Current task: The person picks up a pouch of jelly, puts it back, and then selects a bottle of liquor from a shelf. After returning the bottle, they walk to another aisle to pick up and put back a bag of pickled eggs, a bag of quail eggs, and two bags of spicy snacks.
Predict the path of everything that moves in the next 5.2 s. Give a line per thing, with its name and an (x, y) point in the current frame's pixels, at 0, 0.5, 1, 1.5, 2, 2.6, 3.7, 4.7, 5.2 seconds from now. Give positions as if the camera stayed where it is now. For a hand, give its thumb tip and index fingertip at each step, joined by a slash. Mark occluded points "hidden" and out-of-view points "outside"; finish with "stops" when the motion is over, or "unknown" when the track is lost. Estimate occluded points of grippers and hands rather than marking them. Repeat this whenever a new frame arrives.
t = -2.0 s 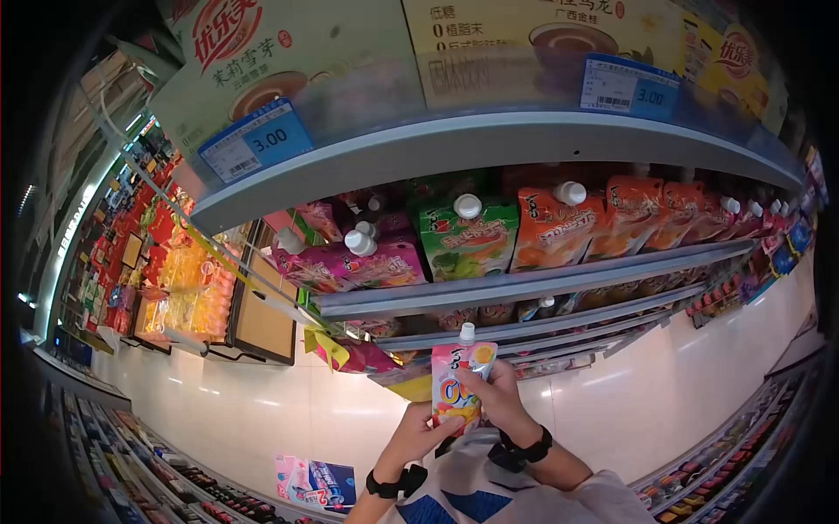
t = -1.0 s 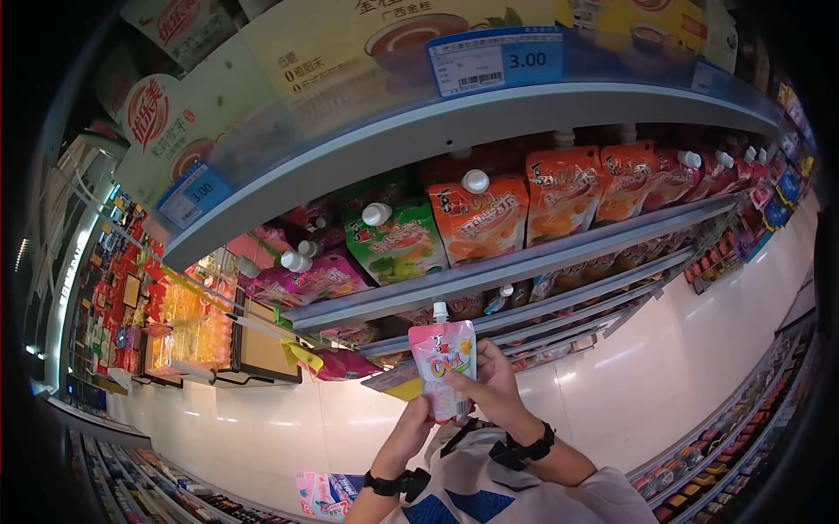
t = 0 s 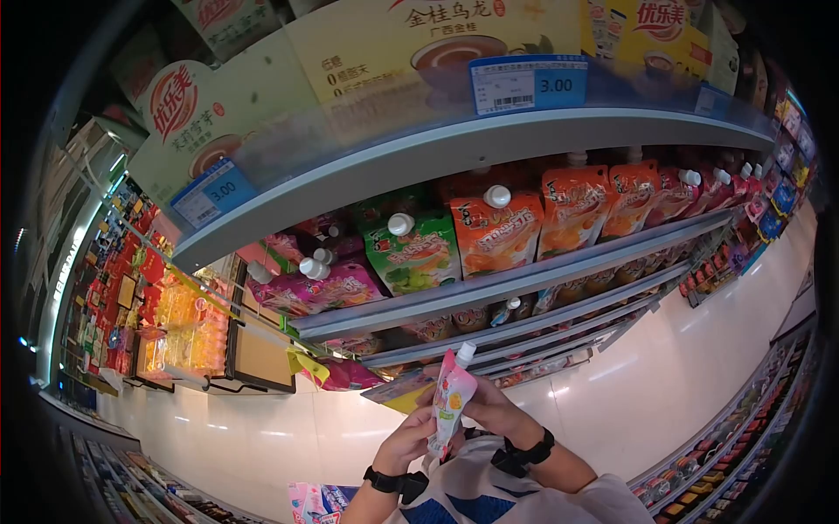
pink jelly pouch with white spout: (451, 400) (417, 385) (404, 370) (394, 354) (384, 348) (371, 346) (405, 349) (406, 355) (386, 343)
pink jelly pouch with white spout: hidden hidden hidden hidden hidden hidden (372, 357) (348, 381) (339, 435)
left hand: (430, 419)/(457, 409) (425, 398)/(420, 382) (404, 382)/(386, 363) (393, 377)/(365, 359) (412, 386)/(374, 352) (383, 409)/(367, 383) (356, 424)/(357, 402) (340, 399)/(334, 393) (329, 435)/(319, 434)
right hand: (452, 407)/(431, 375) (417, 390)/(425, 363) (429, 377)/(415, 361) (407, 362)/(404, 338) (395, 353)/(389, 340) (353, 374)/(353, 348) (366, 355)/(373, 345) (389, 369)/(381, 342) (358, 352)/(366, 344)

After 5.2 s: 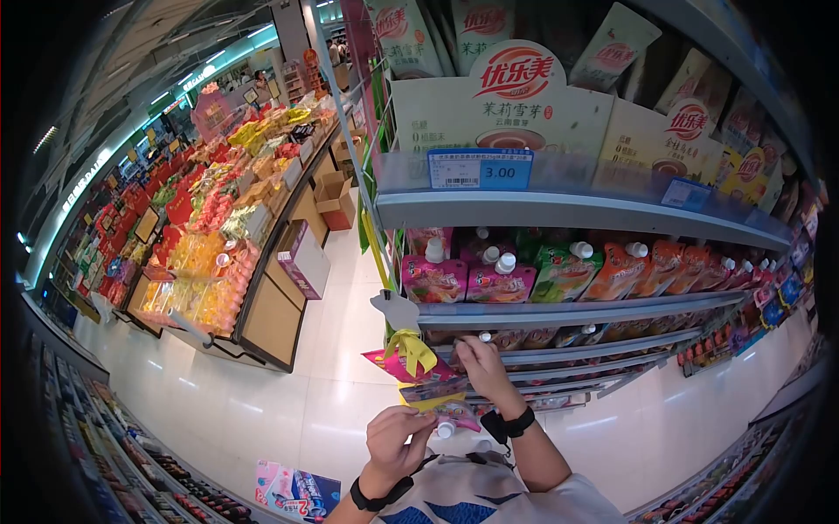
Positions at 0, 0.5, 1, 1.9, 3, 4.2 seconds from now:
pink jelly pouch with white spout: (450, 419) (438, 419) (452, 404) (447, 412) (471, 404) (471, 362)
left hand: (435, 419)/(430, 417) (419, 421)/(417, 416) (433, 412)/(433, 405) (437, 411)/(436, 408) (453, 427)/(463, 410) (445, 410)/(433, 375)
right hand: (456, 346)/(456, 341) (440, 437)/(433, 395) (451, 427)/(439, 419) (450, 417)/(446, 403) (480, 406)/(475, 396) (481, 373)/(483, 362)

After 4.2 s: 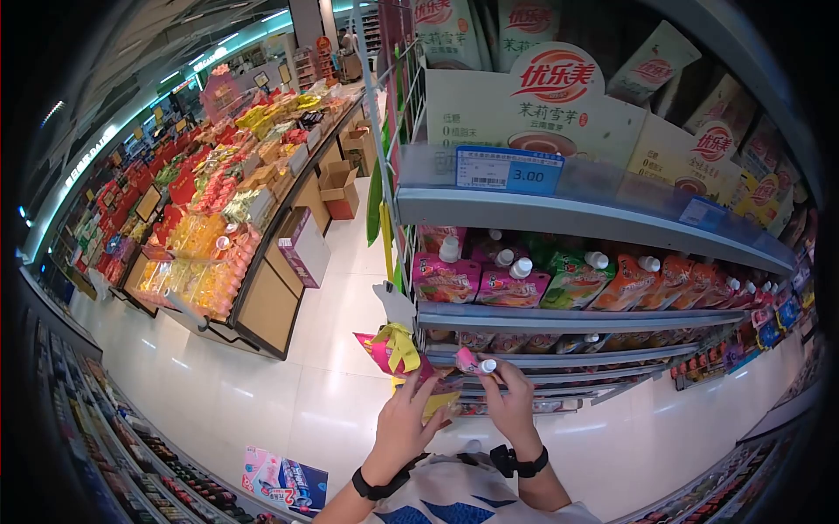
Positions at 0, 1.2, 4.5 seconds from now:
pink jelly pouch with white spout: (475, 364) (450, 344) hidden
left hand: (445, 411)/(434, 374) (402, 430)/(384, 400) unknown
right hand: (484, 376)/(486, 365) (459, 350)/(460, 347) unknown

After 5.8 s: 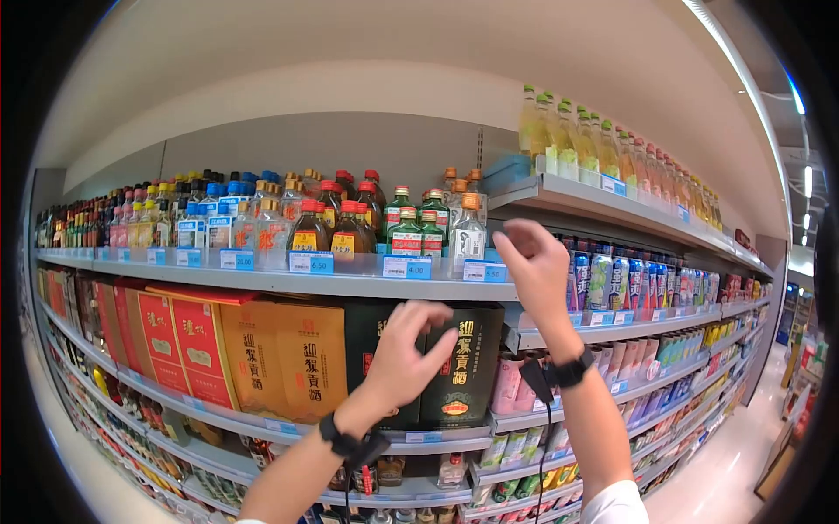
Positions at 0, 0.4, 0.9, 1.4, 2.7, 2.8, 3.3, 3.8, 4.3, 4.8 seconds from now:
small clear liquor bottle with orange cap: (468, 236) (468, 226) (487, 216) (484, 430) (395, 503) (389, 506) (415, 503) (417, 481) (526, 245) (488, 223)
left hand: (453, 341)/(446, 318) (479, 294)/(459, 253) (482, 292)/(466, 249) (492, 451)/(482, 426) outside/(403, 508) outside/(404, 519) outside/(390, 513) (420, 507)/(403, 475) (437, 518)/(406, 485) outside/(406, 498)
right hand: (499, 243)/(506, 233) (462, 219)/(480, 216) (491, 199)/(503, 196) (488, 412)/(496, 389) (396, 517)/(393, 477) (398, 509)/(383, 480) (431, 502)/(388, 497) (411, 496)/(422, 457) (498, 253)/(534, 228) (469, 228)/(501, 201)

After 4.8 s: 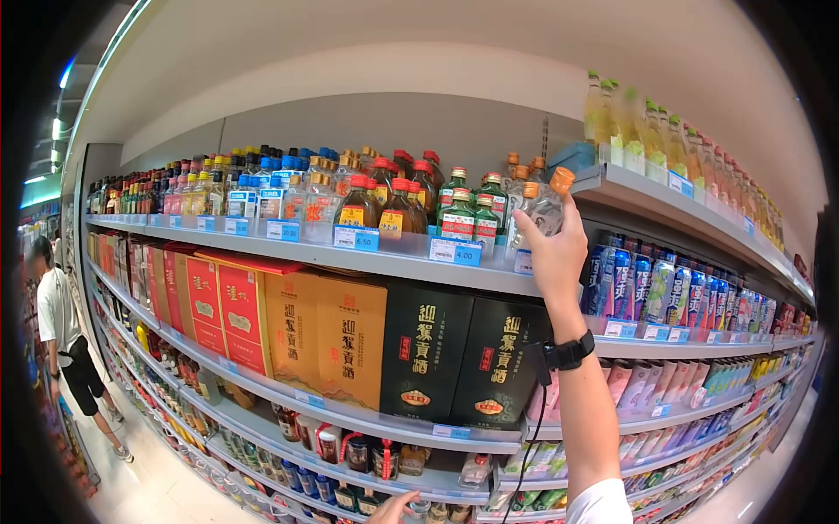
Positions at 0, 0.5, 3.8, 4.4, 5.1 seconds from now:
right hand: (522, 214)/(559, 188) (519, 225)/(551, 207) unknown

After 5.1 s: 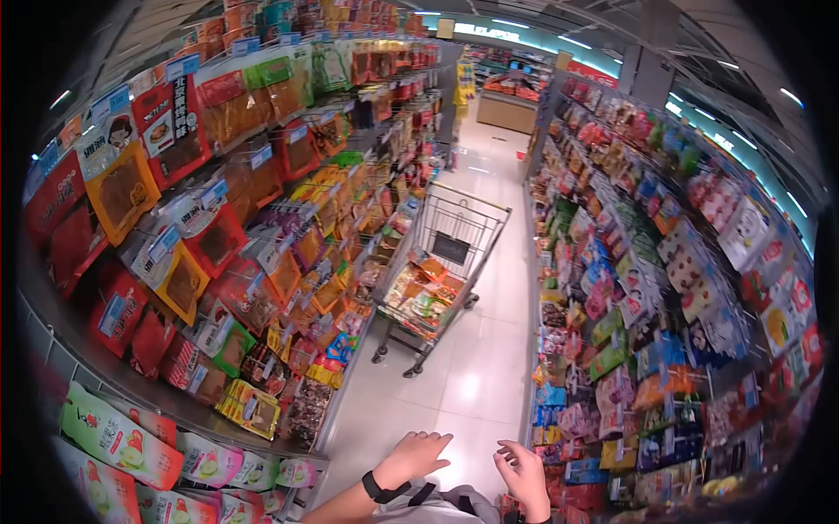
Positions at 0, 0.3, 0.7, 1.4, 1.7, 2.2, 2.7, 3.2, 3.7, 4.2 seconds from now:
green and white bag of pickled eggs: (425, 307) (425, 307) (425, 307) (425, 307) (425, 307) (425, 307) (425, 307) (425, 307) (425, 307) (438, 320)
left hand: (444, 464)/(446, 439) (429, 407)/(419, 391) (445, 367)/(426, 356) (405, 289)/(391, 281) (403, 273)/(388, 270) (438, 274)/(426, 279) (428, 312)/(412, 319) (393, 308)/(389, 313) (389, 311)/(386, 316) (443, 317)/(448, 323)
right hand: (496, 456)/(502, 443) (472, 362)/(466, 352) (476, 311)/(468, 301) (443, 268)/(436, 262) (451, 259)/(447, 257) (461, 292)/(456, 292) (463, 293)/(465, 296) (474, 300)/(471, 302) stops

